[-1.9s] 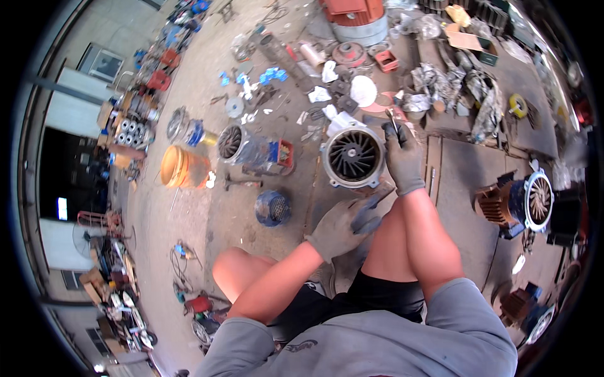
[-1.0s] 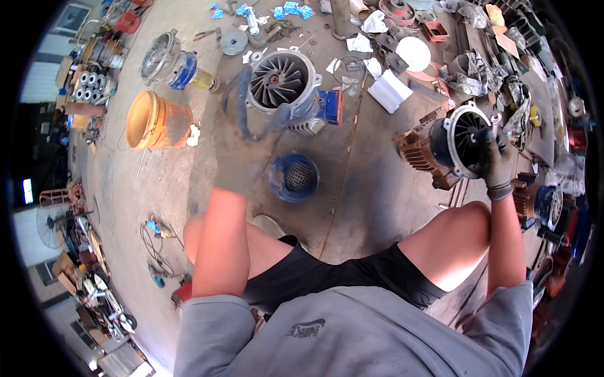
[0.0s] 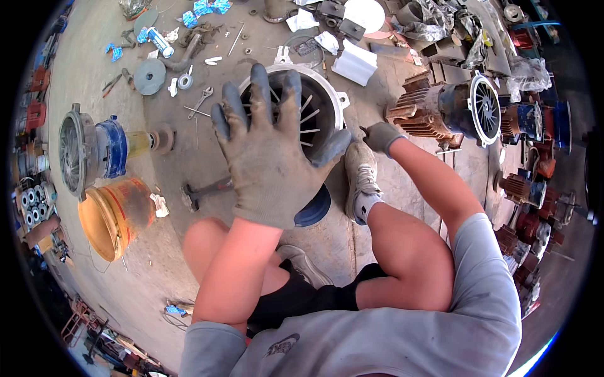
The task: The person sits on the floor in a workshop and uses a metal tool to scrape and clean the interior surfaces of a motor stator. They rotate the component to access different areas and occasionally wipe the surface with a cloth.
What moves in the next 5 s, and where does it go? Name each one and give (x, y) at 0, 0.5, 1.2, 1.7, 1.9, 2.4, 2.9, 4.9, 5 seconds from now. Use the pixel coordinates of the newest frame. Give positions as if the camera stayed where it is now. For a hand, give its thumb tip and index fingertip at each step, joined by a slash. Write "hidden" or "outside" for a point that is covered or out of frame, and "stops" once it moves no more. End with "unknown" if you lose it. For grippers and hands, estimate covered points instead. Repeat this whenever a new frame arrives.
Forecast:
left hand: (336, 136)/(291, 71) (293, 221)/(290, 211) (294, 196)/(294, 197) (294, 199)/(293, 195) (295, 204)/(293, 194) (288, 197)/(279, 189) (294, 201)/(287, 193) (280, 177)/(262, 165) (281, 178)/(262, 165)
right hand: (365, 141)/(371, 139) (349, 168)/(350, 136) (297, 191)/(294, 184) (297, 195)/(296, 191) (296, 196)/(296, 193) (289, 200)/(287, 197) (297, 213)/(291, 209) (332, 120)/(325, 104) (332, 120)/(326, 103)

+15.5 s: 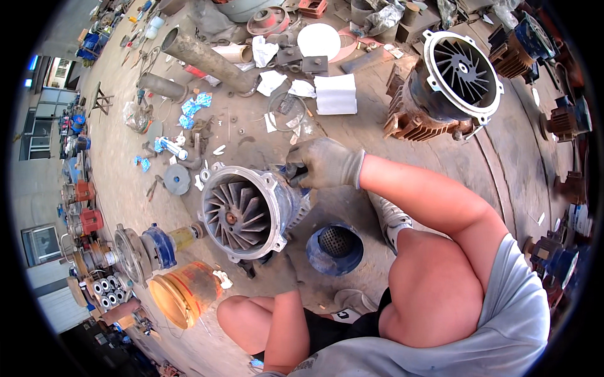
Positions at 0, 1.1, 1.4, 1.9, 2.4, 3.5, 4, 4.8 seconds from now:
left hand: (280, 237)/(263, 233) (281, 241)/(262, 235) (282, 241)/(264, 235) (279, 243)/(263, 237) (280, 245)/(266, 240) (279, 241)/(267, 235) (281, 243)/(267, 238) (235, 208)/(240, 195)
right hand: (302, 182)/(290, 168) (303, 181)/(296, 169) (302, 181)/(293, 169) (302, 183)/(294, 168) (305, 182)/(296, 170) (303, 185)/(293, 172) (302, 185)/(292, 171) (327, 206)/(335, 199)

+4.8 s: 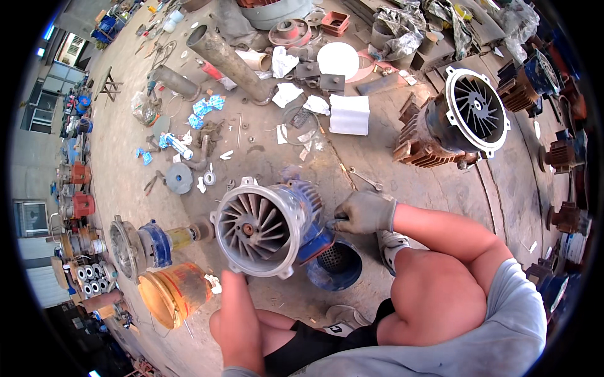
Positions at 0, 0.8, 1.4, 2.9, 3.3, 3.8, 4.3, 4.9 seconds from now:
left hand: (240, 215)/(245, 203) (226, 183)/(245, 180) (234, 186)/(253, 183) (239, 188)/(249, 181) (241, 190)/(253, 184) (238, 187)/(253, 182) (237, 184)/(255, 180) (234, 182)/(253, 180)
right hand: (334, 222)/(341, 216) (351, 256)/(342, 252) (322, 259)/(320, 255) (323, 200)/(313, 193) (322, 204)/(310, 193) (324, 207)/(312, 194) (321, 210)/(313, 196) (324, 206)/(316, 190)

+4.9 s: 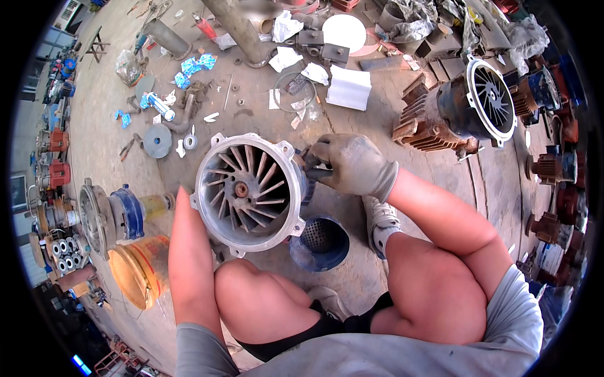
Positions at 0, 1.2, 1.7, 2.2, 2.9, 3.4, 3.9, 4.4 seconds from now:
blue motor with silver impeller housing: (250, 192) (248, 192) (248, 190) (236, 196) (244, 192) stops
left hand: (221, 144)/(243, 143) (211, 144)/(236, 140) (213, 137)/(239, 136) (213, 146)/(236, 146) (214, 154)/(238, 154) (228, 148)/(256, 145) (228, 153)/(249, 144) (229, 154)/(254, 143)
right hand: (322, 176)/(314, 158) (320, 176)/(312, 160) (321, 172)/(314, 154) (342, 351)/(332, 343) (332, 255)/(318, 243) (317, 178)/(310, 162) (320, 177)/(311, 159) (321, 177)/(309, 156)

